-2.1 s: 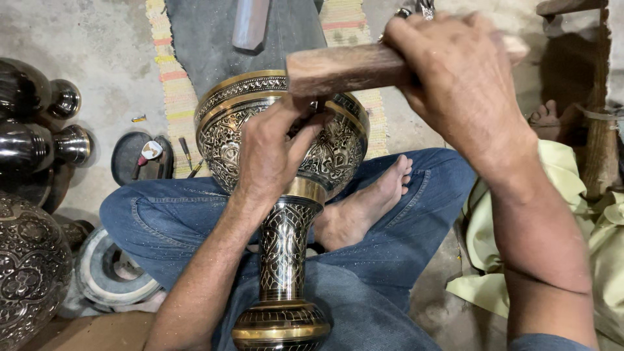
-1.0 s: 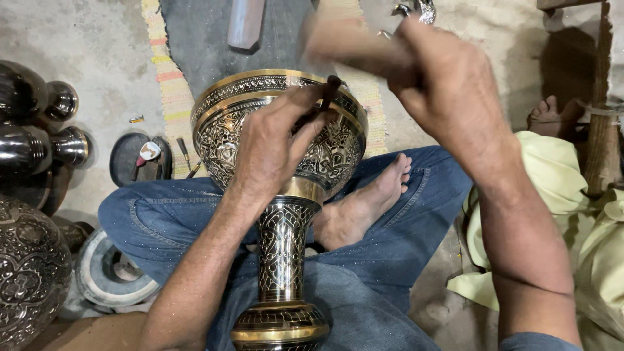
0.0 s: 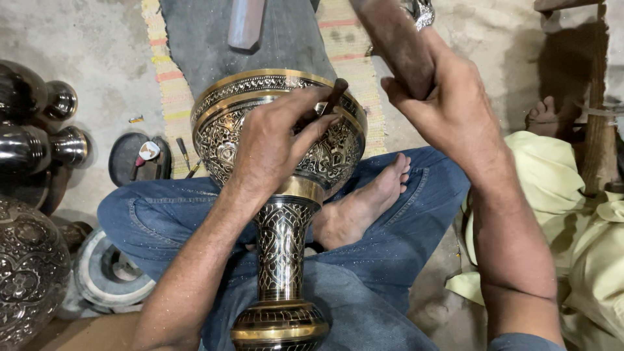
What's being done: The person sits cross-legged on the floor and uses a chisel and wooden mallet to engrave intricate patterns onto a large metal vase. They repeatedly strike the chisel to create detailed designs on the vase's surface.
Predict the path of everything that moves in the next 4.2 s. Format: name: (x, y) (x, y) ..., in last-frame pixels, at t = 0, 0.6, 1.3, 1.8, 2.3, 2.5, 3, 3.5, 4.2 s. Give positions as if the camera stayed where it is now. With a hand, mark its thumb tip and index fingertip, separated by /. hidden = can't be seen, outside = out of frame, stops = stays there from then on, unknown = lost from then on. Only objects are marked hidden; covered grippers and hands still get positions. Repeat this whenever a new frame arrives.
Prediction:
large engraved black and brass vase: (281, 187) (281, 187) (281, 187) (281, 181) (272, 182) (275, 176) (283, 179) (296, 167) (296, 167)
flat wooden mallet stick: (409, 59) (420, 94) (403, 249) (400, 239) (400, 239) (400, 239) (400, 239) (398, 236) (406, 170)
small dark metal chisel: (331, 101) (235, 120) (165, 122) (159, 117) (249, 26) (215, 55) (192, 137) (226, 95) (353, 131)
left hand: (331, 126)/(329, 103) (262, 107)/(251, 91) (174, 125)/(168, 121) (170, 120)/(168, 112) (243, 41)/(253, 39) (218, 61)/(223, 44) (197, 143)/(198, 140) (239, 122)/(238, 92) (345, 147)/(354, 130)
right hand: (404, 94)/(409, 56) (411, 113)/(429, 88) (390, 194)/(414, 167) (330, 215)/(328, 203) (322, 228)/(274, 238) (307, 217)/(272, 238) (315, 248)/(322, 229) (388, 237)/(431, 222) (390, 183)/(415, 159)

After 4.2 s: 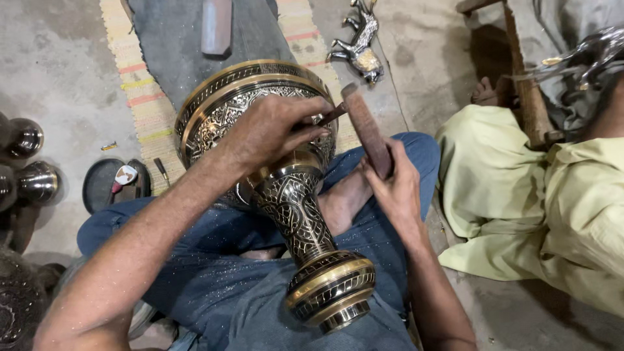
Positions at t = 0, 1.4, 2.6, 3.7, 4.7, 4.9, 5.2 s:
flat wooden mallet stick: (375, 148) (385, 123) (383, 122) (383, 116) (397, 103) (385, 106) (375, 112)
small dark metal chisel: (329, 117) (320, 119) (317, 121) (318, 115) (313, 119) stops
left hand: (325, 131)/(329, 117) (321, 130)/(323, 111) (320, 130)/(317, 116) (317, 130)/(318, 106) (313, 131)/(313, 110) stops
right hand: (364, 164)/(380, 140) (389, 137)/(398, 120) (383, 130)/(396, 113) (384, 123)/(402, 113) (381, 126)/(394, 106) (379, 125)/(395, 106) (373, 117)/(390, 104)

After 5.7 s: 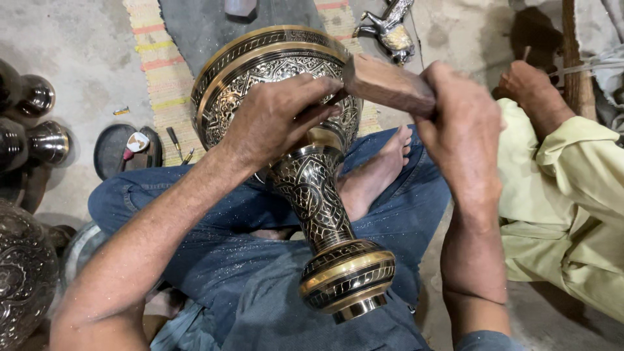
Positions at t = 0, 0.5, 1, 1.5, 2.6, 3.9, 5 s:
flat wooden mallet stick: (419, 96) (427, 83) (424, 79) (413, 94) (411, 88) (397, 72) (411, 63)
small dark metal chisel: (331, 100) (334, 95) (335, 94) (326, 101) (317, 103) (311, 90) (315, 96)
left hand: (333, 113)/(334, 86) (330, 111)/(333, 87) (328, 115)/(331, 88) (326, 113)/(326, 91) (323, 111)/(323, 88) (315, 103)/(311, 80) (316, 111)/(315, 89)
right hand: (411, 109)/(429, 85) (410, 104)/(427, 84) (410, 102)/(434, 87) (411, 104)/(427, 86) (402, 99)/(416, 72) (399, 85)/(404, 62) (400, 80)/(413, 62)

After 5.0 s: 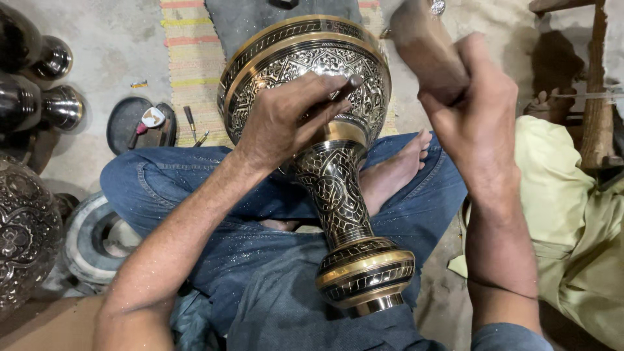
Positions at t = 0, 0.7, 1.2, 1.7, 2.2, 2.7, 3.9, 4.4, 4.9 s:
flat wooden mallet stick: (444, 70) (431, 71) (436, 74) (431, 61) (422, 65) (431, 69) (413, 56) (423, 61) (426, 41)
small dark metal chisel: (343, 92) (341, 91) (325, 102) (334, 92) (326, 95) hidden (317, 92) (310, 92) (304, 92)
left hand: (342, 107)/(345, 85) (336, 109)/(341, 85) (337, 107)/(336, 91) (334, 108)/(334, 89) (328, 109)/(329, 82) (327, 110)/(326, 93) (316, 109)/(317, 84) (315, 107)/(311, 88) (311, 106)/(302, 82)
right hand: (430, 87)/(447, 69) (431, 83)/(446, 59) (429, 81)/(435, 61) (427, 75)/(438, 60) (418, 74)/(430, 54) (423, 72)/(434, 46) (422, 75)/(422, 47) (419, 74)/(424, 50) (421, 50)/(416, 29)

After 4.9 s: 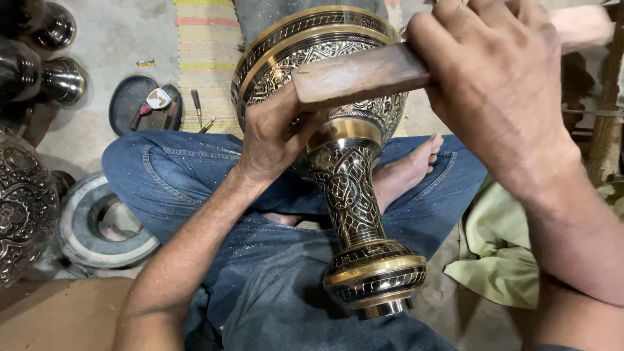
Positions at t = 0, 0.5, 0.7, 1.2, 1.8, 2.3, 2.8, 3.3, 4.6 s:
flat wooden mallet stick: (450, 57) (427, 47) (446, 49) (420, 49) (409, 54) (435, 60) (430, 55) (387, 58) (413, 58)
small dark metal chisel: (320, 96) (314, 96) (312, 95) (308, 94) (304, 101) hidden hidden hidden hidden
left hand: (327, 110)/(320, 86) (325, 115)/(319, 86) (321, 111)/(315, 88) (320, 111)/(316, 93) (320, 114)/(311, 95) (314, 112)/(306, 96) (310, 113)/(298, 93) (312, 117)/(305, 105) (304, 122)/(293, 106)
right hand: (443, 65)/(443, 45) (443, 62)/(441, 45) (437, 54)/(439, 43) (433, 59)/(436, 41) (424, 45)/(418, 30) (422, 65)/(420, 45) (407, 50)/(406, 36) (402, 55)/(398, 37) (389, 58)/(382, 33)

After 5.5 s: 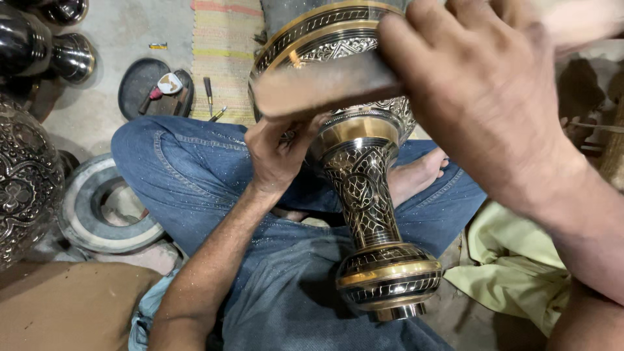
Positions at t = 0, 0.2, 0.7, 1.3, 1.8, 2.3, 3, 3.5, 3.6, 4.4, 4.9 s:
large engraved black and brass vase: (355, 132) (355, 132) (355, 132) (355, 132) (355, 132) (355, 132) (355, 132) (355, 132) (355, 132) (334, 161) (330, 155)
flat wooden mallet stick: (439, 59) (437, 60) (396, 67) (398, 68) (428, 61) (422, 63) (422, 62) (398, 76) (392, 80) (436, 87) (413, 110)
small dark metal chisel: hidden hidden hidden hidden hidden hidden hidden hidden hidden (226, 71) (235, 33)
left hand: (316, 119)/(311, 115) (311, 115)/(304, 104) (315, 120)/(308, 112) (313, 123)/(303, 116) (308, 126)/(299, 112) (305, 126)/(292, 112) (300, 130)/(290, 115) (303, 133)/(292, 117) (303, 130)/(296, 120) (234, 79)/(233, 83) (241, 31)/(232, 23)
right hand: (417, 56)/(418, 40) (412, 62)/(412, 40) (399, 66)/(399, 35) (401, 58)/(404, 48) (398, 59)/(389, 37) (395, 63)/(393, 48) (401, 72)/(396, 57) (373, 72)/(378, 59) (363, 78)/(363, 50) (411, 89)/(415, 94) (403, 93)/(398, 93)

